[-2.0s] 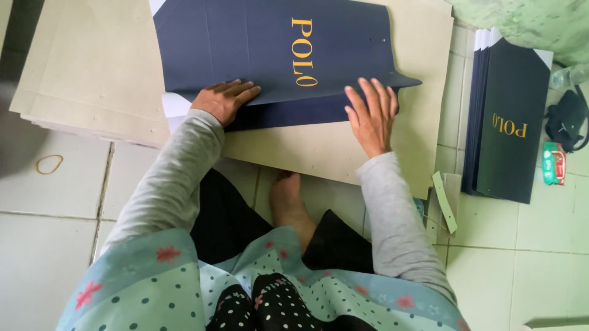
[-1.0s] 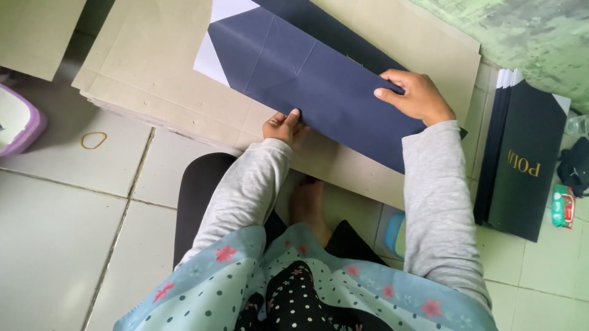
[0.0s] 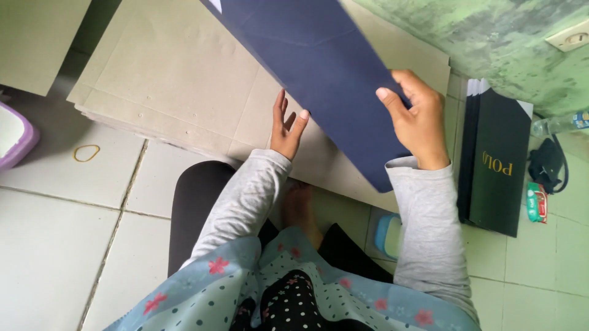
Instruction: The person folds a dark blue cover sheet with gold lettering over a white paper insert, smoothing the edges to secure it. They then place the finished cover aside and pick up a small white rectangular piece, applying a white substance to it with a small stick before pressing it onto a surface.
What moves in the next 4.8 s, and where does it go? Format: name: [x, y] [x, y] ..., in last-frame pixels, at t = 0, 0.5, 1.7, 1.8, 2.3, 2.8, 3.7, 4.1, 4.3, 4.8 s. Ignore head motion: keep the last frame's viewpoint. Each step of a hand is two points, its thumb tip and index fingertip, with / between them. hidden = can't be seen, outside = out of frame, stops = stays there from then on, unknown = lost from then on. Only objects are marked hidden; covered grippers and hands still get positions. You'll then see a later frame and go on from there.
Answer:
navy POLO paper bag: [318, 69] [456, 79] [314, 93] [314, 89] [316, 85] [318, 83] [319, 77] [322, 75] stops
left hand: [307, 111]/[282, 90] [401, 126]/[402, 71] [288, 131]/[302, 120] [289, 126]/[301, 119] [292, 130]/[302, 114] [222, 78]/[209, 75] [226, 65]/[223, 70] [231, 84]/[220, 77] [231, 70]/[223, 72] [254, 85]/[259, 73]
right hand: [380, 88]/[379, 77] [447, 117]/[453, 109] [308, 152]/[310, 156] [307, 165]/[305, 168] [332, 131]/[327, 115] [321, 114]/[315, 102] [332, 113]/[327, 111] [334, 107]/[325, 110] [326, 113]/[324, 106] [315, 114]/[315, 87]

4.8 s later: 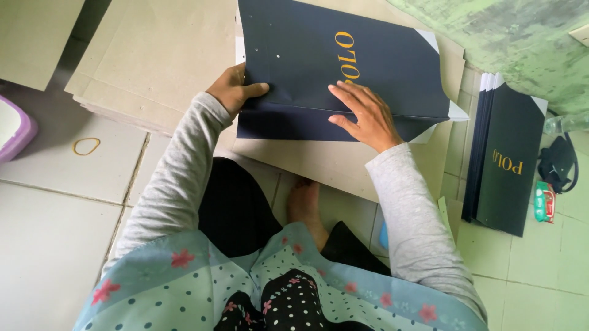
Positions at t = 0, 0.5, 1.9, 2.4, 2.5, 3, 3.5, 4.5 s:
navy POLO paper bag: [342, 74] [334, 65] [312, 77] [294, 72] [294, 70] [301, 70] [290, 73] [301, 79]
left hand: [269, 87]/[273, 73] [257, 64]/[262, 59] [217, 62]/[224, 52] [229, 87]/[237, 77] [230, 84]/[237, 78] [234, 85]/[225, 92] [223, 89]/[215, 92] [240, 92]/[245, 85]
right hand: [330, 117]/[332, 88] [323, 90]/[328, 78] [287, 113]/[290, 71] [270, 96]/[260, 65] [267, 95]/[260, 66] [269, 99]/[263, 87] [270, 95]/[263, 74] [271, 89]/[266, 85]

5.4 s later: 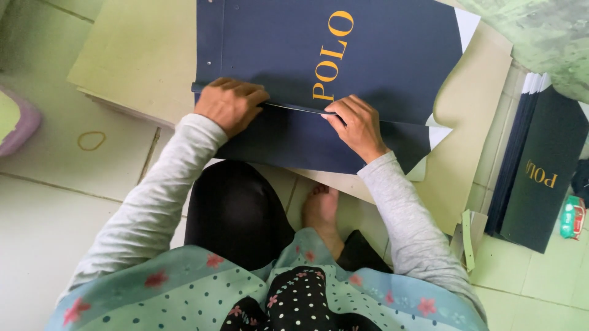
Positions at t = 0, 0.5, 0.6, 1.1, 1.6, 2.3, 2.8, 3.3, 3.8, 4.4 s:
navy POLO paper bag: [327, 81] [320, 81] [316, 82] [313, 86] [307, 93] [319, 95] [345, 100] [364, 102] [351, 102] [320, 113]
left hand: [261, 106]/[263, 96] [288, 103]/[293, 94] [287, 103]/[293, 92] [311, 114]/[317, 83] [326, 131]/[336, 96] [355, 126]/[363, 99] [237, 44]/[225, 34] [254, 58]/[235, 50] [241, 87]/[218, 82] [203, 122]/[188, 104]
right hand: [324, 115]/[326, 111] [359, 115]/[364, 113] [355, 116]/[360, 112] [417, 132]/[432, 123] [400, 157]/[397, 152] [411, 163]/[414, 148] [436, 157]/[442, 145] [463, 162]/[472, 141] [398, 163]/[446, 120] [334, 167]/[320, 126]

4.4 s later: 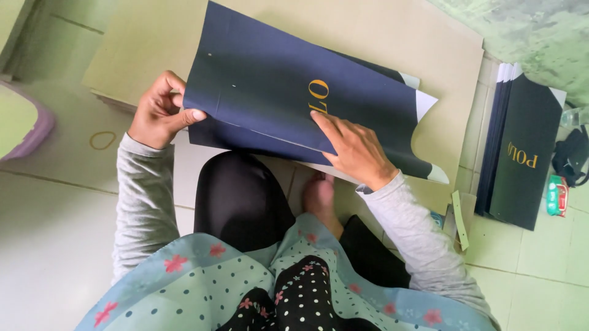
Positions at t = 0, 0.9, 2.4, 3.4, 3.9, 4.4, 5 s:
navy POLO paper bag: [311, 99] [316, 78] [329, 73] [325, 80] stops
left hand: [204, 114]/[191, 98] [259, 84]/[267, 91] [272, 88]/[283, 88] [261, 126]/[270, 122] [217, 123]/[224, 116] [217, 128]/[218, 125] [234, 139]/[242, 120]
right hand: [328, 151]/[312, 112] [331, 114]/[324, 105] [328, 97]/[317, 94] [314, 130]/[295, 125] [314, 133]/[295, 131] stops

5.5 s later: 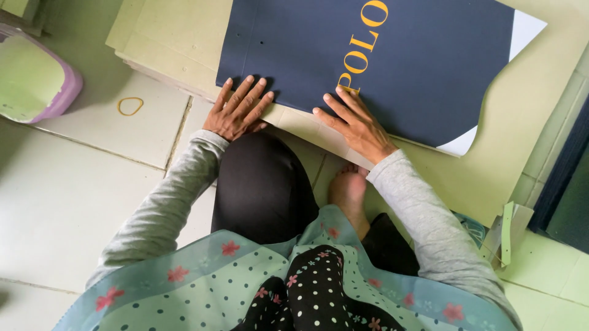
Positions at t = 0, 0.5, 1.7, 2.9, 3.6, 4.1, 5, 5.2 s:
left hand: [270, 125]/[275, 94] [258, 112]/[257, 82] [263, 98]/[277, 78] [322, 122]/[339, 118] [334, 127]/[347, 121] [345, 122]/[371, 125] [360, 129]/[384, 128] [359, 129]/[383, 130]
right hand: [337, 116]/[314, 111] [301, 108]/[294, 100] [302, 108]/[288, 106] [361, 135]/[353, 124] [391, 139]/[386, 133] [478, 149]/[477, 144] [458, 149]/[464, 156] [453, 150]/[460, 155]

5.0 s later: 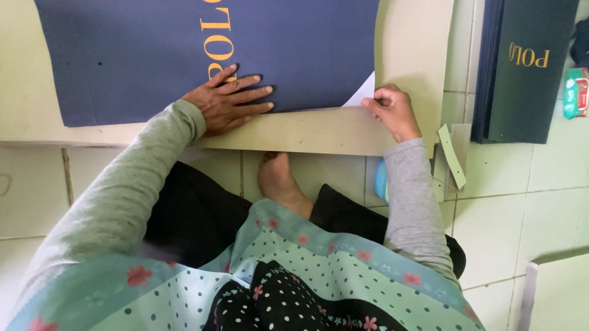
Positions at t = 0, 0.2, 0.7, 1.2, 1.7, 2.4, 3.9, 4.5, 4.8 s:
navy POLO paper bag: [216, 51] [216, 51] [213, 50] [216, 46] [218, 46] [213, 51] [207, 44] [202, 41] [192, 40]
left hand: [251, 117]/[272, 107] [250, 118]/[273, 110] [266, 120]/[287, 108] [266, 121]/[289, 111] [266, 119]/[292, 109] [227, 122]/[249, 109] [97, 130]/[93, 111] [81, 126]/[81, 127] [68, 130]/[75, 131]
right hand: [365, 97]/[374, 102] [363, 100]/[372, 102] [357, 101]/[376, 77] [316, 110]/[317, 96] [339, 107]/[346, 86] [328, 103]/[338, 78] [135, 123]/[109, 95] [128, 127]/[114, 119] [122, 129]/[114, 129]

